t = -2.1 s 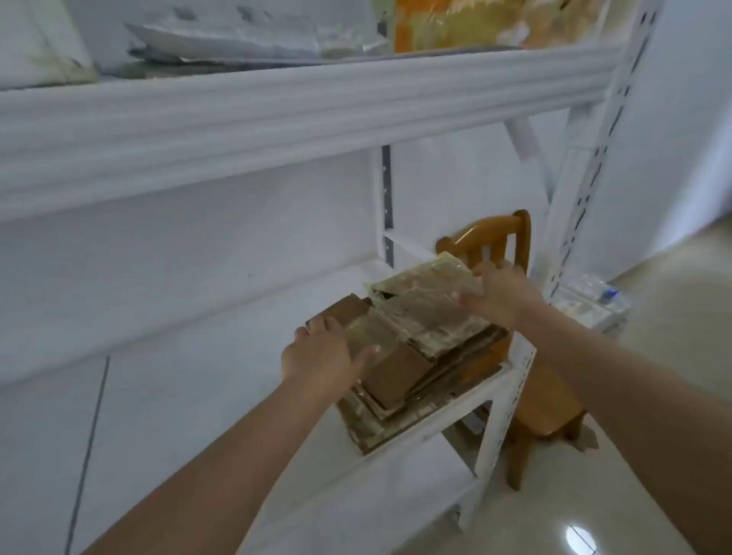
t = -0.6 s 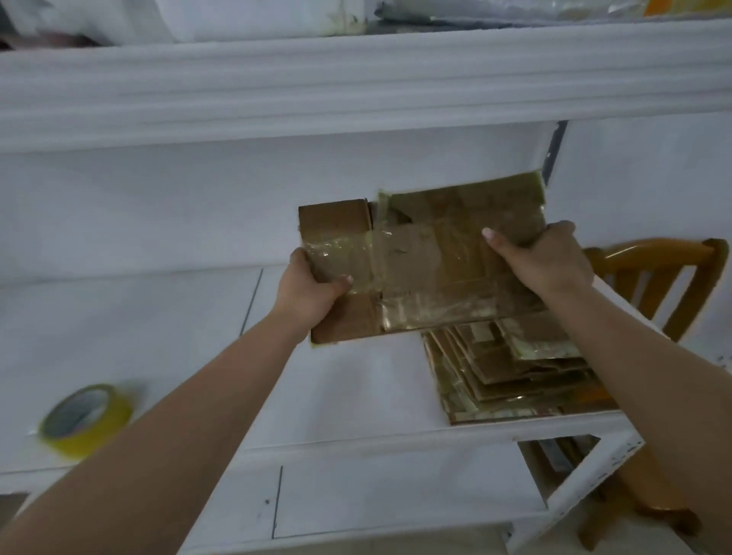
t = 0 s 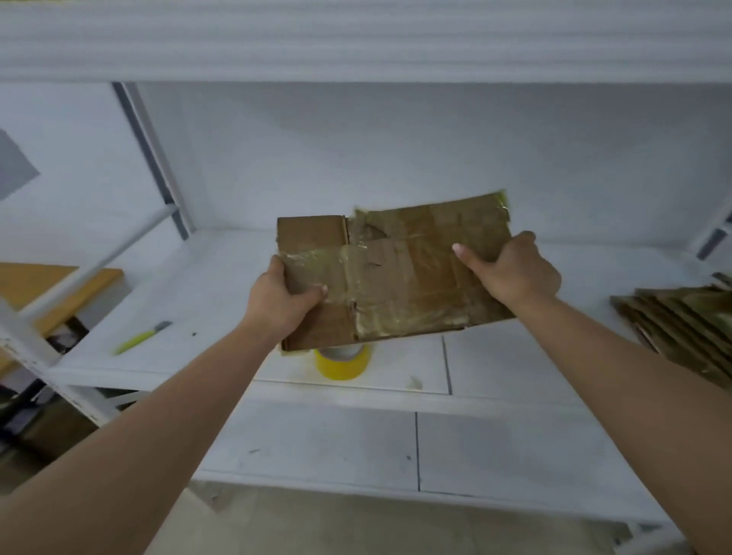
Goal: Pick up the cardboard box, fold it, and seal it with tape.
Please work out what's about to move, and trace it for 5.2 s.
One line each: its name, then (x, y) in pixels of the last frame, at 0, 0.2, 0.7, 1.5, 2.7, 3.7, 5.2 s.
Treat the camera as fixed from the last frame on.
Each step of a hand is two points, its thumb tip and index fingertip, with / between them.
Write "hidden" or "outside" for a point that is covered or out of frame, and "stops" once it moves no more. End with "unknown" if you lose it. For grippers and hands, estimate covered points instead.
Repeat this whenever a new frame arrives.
brown cardboard box: (395, 272) (348, 260) (290, 250) (232, 298) (226, 301) (229, 301) (222, 311)
yellow tape roll: (343, 360) (343, 360) (343, 360) (343, 360) (343, 360) (340, 352) (267, 284)
left hand: (325, 286)/(299, 268) (278, 275)/(258, 255) (206, 222)/(210, 232) (167, 244)/(186, 274) (174, 233)/(185, 250) (217, 286)/(255, 261) (204, 246)/(238, 256)
right hand: (457, 244)/(517, 247) (405, 236)/(466, 236) (356, 227)/(366, 236) (304, 243)/(293, 278) (283, 260)/(269, 272) (309, 342)/(320, 314) (217, 241)/(223, 247)

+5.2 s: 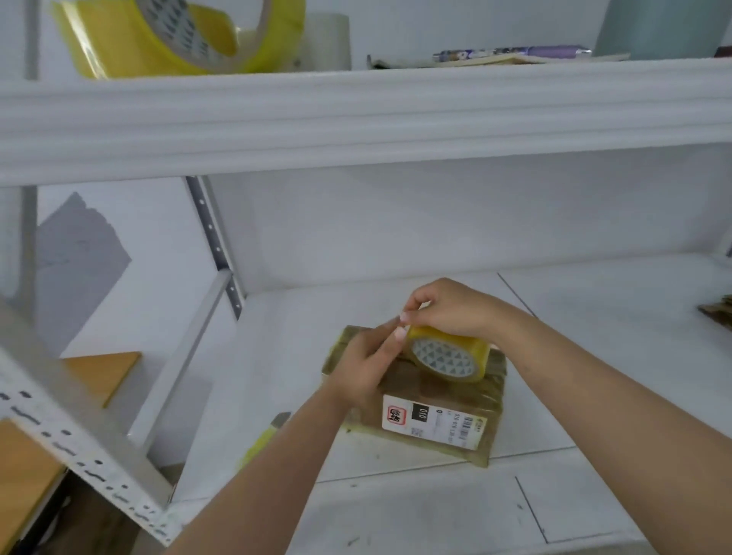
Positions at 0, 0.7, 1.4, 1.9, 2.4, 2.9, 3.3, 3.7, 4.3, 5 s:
yellow tape roll: (447, 352) (444, 343) (442, 348) (405, 343) (402, 341) (403, 344) (408, 338) (493, 358) (515, 361) (554, 431)
left hand: (406, 323)/(416, 326) (359, 287)/(404, 327) (338, 307)/(337, 327) (314, 324)/(317, 343) (337, 350)/(325, 383) (334, 311)/(339, 312) (374, 324)/(389, 323) (380, 328)/(388, 332) (421, 333)/(424, 335) (421, 373)/(414, 355)
right hand: (396, 314)/(399, 319) (399, 314)/(401, 315) (399, 313)/(419, 316) (367, 303)/(389, 310) (368, 301)/(386, 307) (365, 301)/(386, 309) (420, 310)/(410, 328) (444, 311)/(484, 339) (481, 312)/(490, 335) (492, 381)/(530, 408)

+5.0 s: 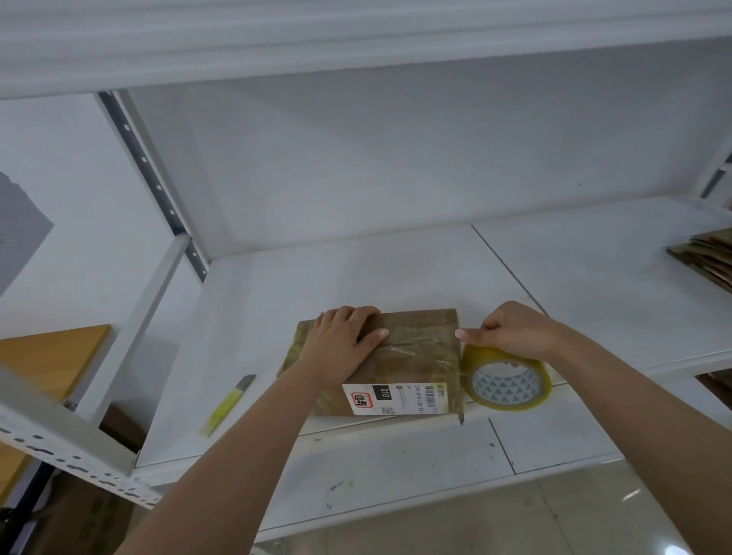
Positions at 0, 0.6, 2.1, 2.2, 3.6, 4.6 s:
brown cardboard box: (377, 363) (344, 331) (300, 326) (302, 326) (309, 327) (348, 332)
yellow tape roll: (504, 377) (462, 365) (405, 360) (408, 359) (445, 375) (432, 346)
yellow utility knife: (228, 405) hidden (349, 295) (353, 289) (364, 289) (317, 289)
left hand: (381, 328)/(376, 311) (354, 289)/(348, 252) (359, 294)/(360, 319) (359, 291)/(361, 315) (376, 294)/(360, 303) (344, 290)/(329, 302)
right hand: (450, 331)/(488, 355) (421, 314)/(449, 341) (396, 345)/(394, 334) (395, 335)/(397, 326) (417, 329)/(415, 341) (408, 295)/(401, 306)

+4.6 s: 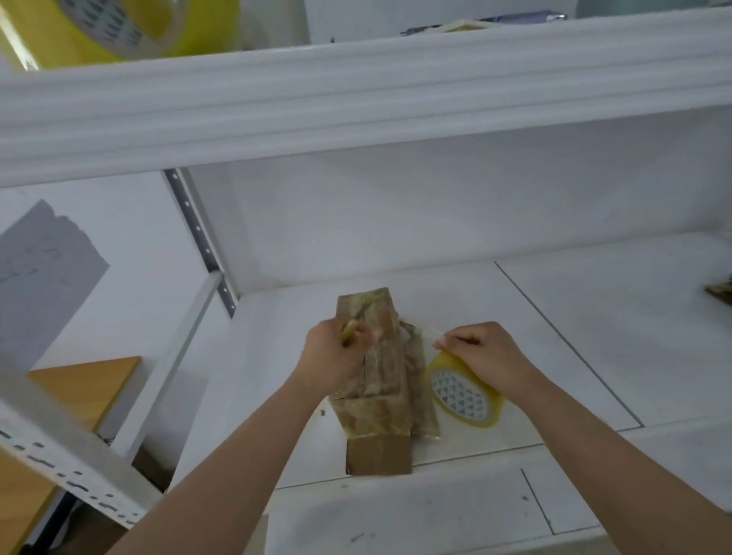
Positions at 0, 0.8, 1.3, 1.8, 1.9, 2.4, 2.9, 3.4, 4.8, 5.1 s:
brown cardboard box: (375, 372) (376, 372) (376, 372) (376, 372) (376, 372) (376, 372) (376, 372) (376, 372) (379, 368) (411, 381)
yellow tape roll: (463, 390) (448, 402) (465, 409) (461, 431) (457, 429) (461, 428) (477, 428) (514, 428) (526, 414) (514, 395)
yellow utility knife: (349, 331) (312, 336) (290, 369) (318, 395) (321, 397) (326, 399) (406, 360) (424, 385) hidden hidden
left hand: (373, 330)/(358, 342) (333, 335)/(317, 359) (310, 364)/(299, 387) (335, 384)/(336, 417) (335, 386)/(336, 420) (337, 391)/(327, 407) (415, 354)/(403, 390) (425, 378)/(401, 401) (407, 366)/(383, 344) (383, 368)/(394, 344)
right hand: (437, 337)/(430, 348) (411, 346)/(428, 358) (415, 365)/(438, 373) (417, 394)/(440, 402) (414, 394)/(437, 401) (414, 394)/(435, 399) (423, 390)/(441, 401) (452, 393)/(457, 403) (484, 358)/(483, 372) (488, 338)/(484, 357)

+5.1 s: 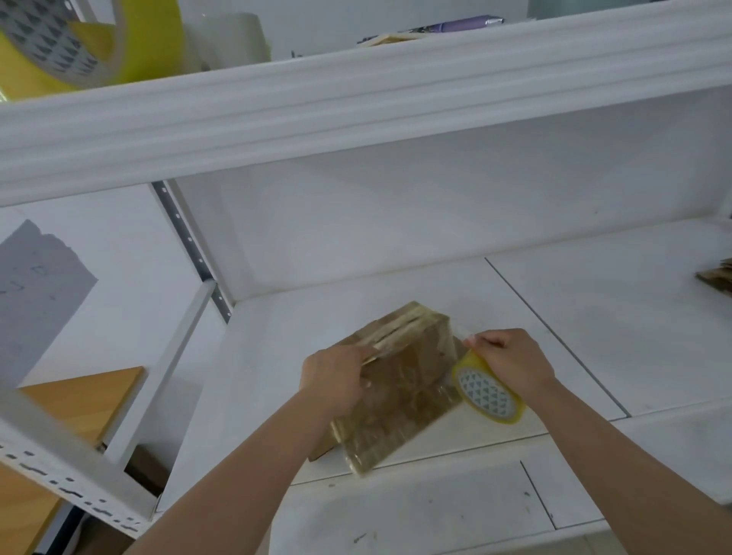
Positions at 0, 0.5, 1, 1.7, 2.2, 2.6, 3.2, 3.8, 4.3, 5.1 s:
brown cardboard box: (395, 380) (379, 365) (379, 365) (379, 365) (366, 369) (359, 378) (365, 378) (333, 366) (344, 362) (332, 370)
yellow tape roll: (487, 389) (480, 405) (466, 380) (522, 401) (522, 408) stops
yellow utility knife: hidden (407, 340) (413, 366) (264, 409) (263, 414) stops
left hand: (366, 368)/(378, 344) (446, 335)/(433, 350) (448, 374)/(449, 389) (272, 403)/(262, 406) (329, 347)/(343, 337) (352, 402)/(351, 368) (363, 415)/(351, 366) (308, 330)/(332, 312) (336, 331)/(335, 320) (323, 346)/(325, 332)
right hand: (468, 334)/(465, 353) (455, 349)/(454, 369) (469, 347)/(465, 338) (486, 404)/(515, 392) (380, 347)/(384, 331) (368, 392)/(383, 354) (371, 418)/(385, 370) (358, 355)/(368, 329) (371, 338)/(391, 319) (361, 345)/(360, 328)

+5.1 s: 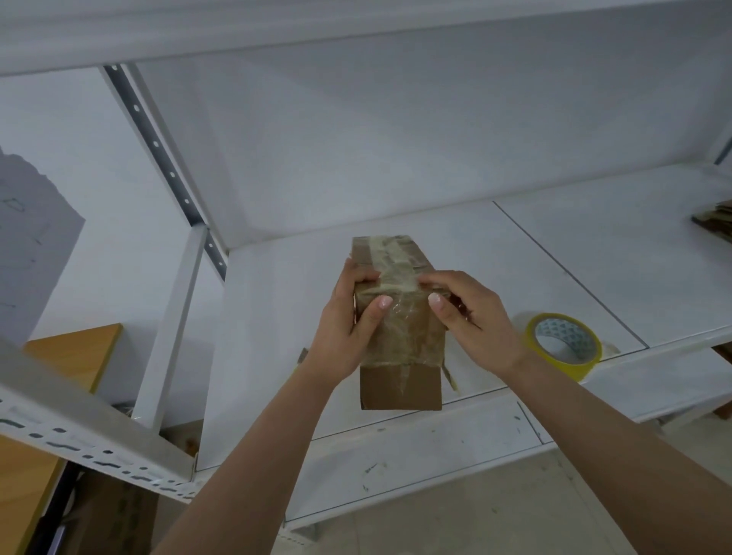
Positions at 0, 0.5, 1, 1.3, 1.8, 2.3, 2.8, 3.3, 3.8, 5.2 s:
brown cardboard box: (398, 318) (379, 343) (381, 336) (398, 296) (406, 318) (423, 320) (422, 318) (429, 323) (422, 324) (422, 324)
yellow tape roll: (563, 347) (563, 347) (563, 347) (563, 347) (563, 347) (554, 339) (555, 339) (542, 284) (548, 305) (526, 374)
left hand: (387, 293)/(380, 278) (377, 324)/(364, 315) (417, 306)/(354, 262) (387, 326)/(441, 240) (366, 304)/(398, 278) (429, 320)/(413, 282) (445, 305)/(452, 272) (489, 241)/(493, 293) (495, 261)/(474, 296) (385, 342)/(386, 381)
right hand: (432, 290)/(417, 273) (423, 307)/(416, 275) (477, 292)/(472, 275) (514, 238)/(501, 230) (437, 316)/(437, 311) (537, 348)/(544, 322) (534, 356)/(537, 348) (531, 291)/(533, 292) (527, 293)/(532, 303) (468, 339)/(503, 355)

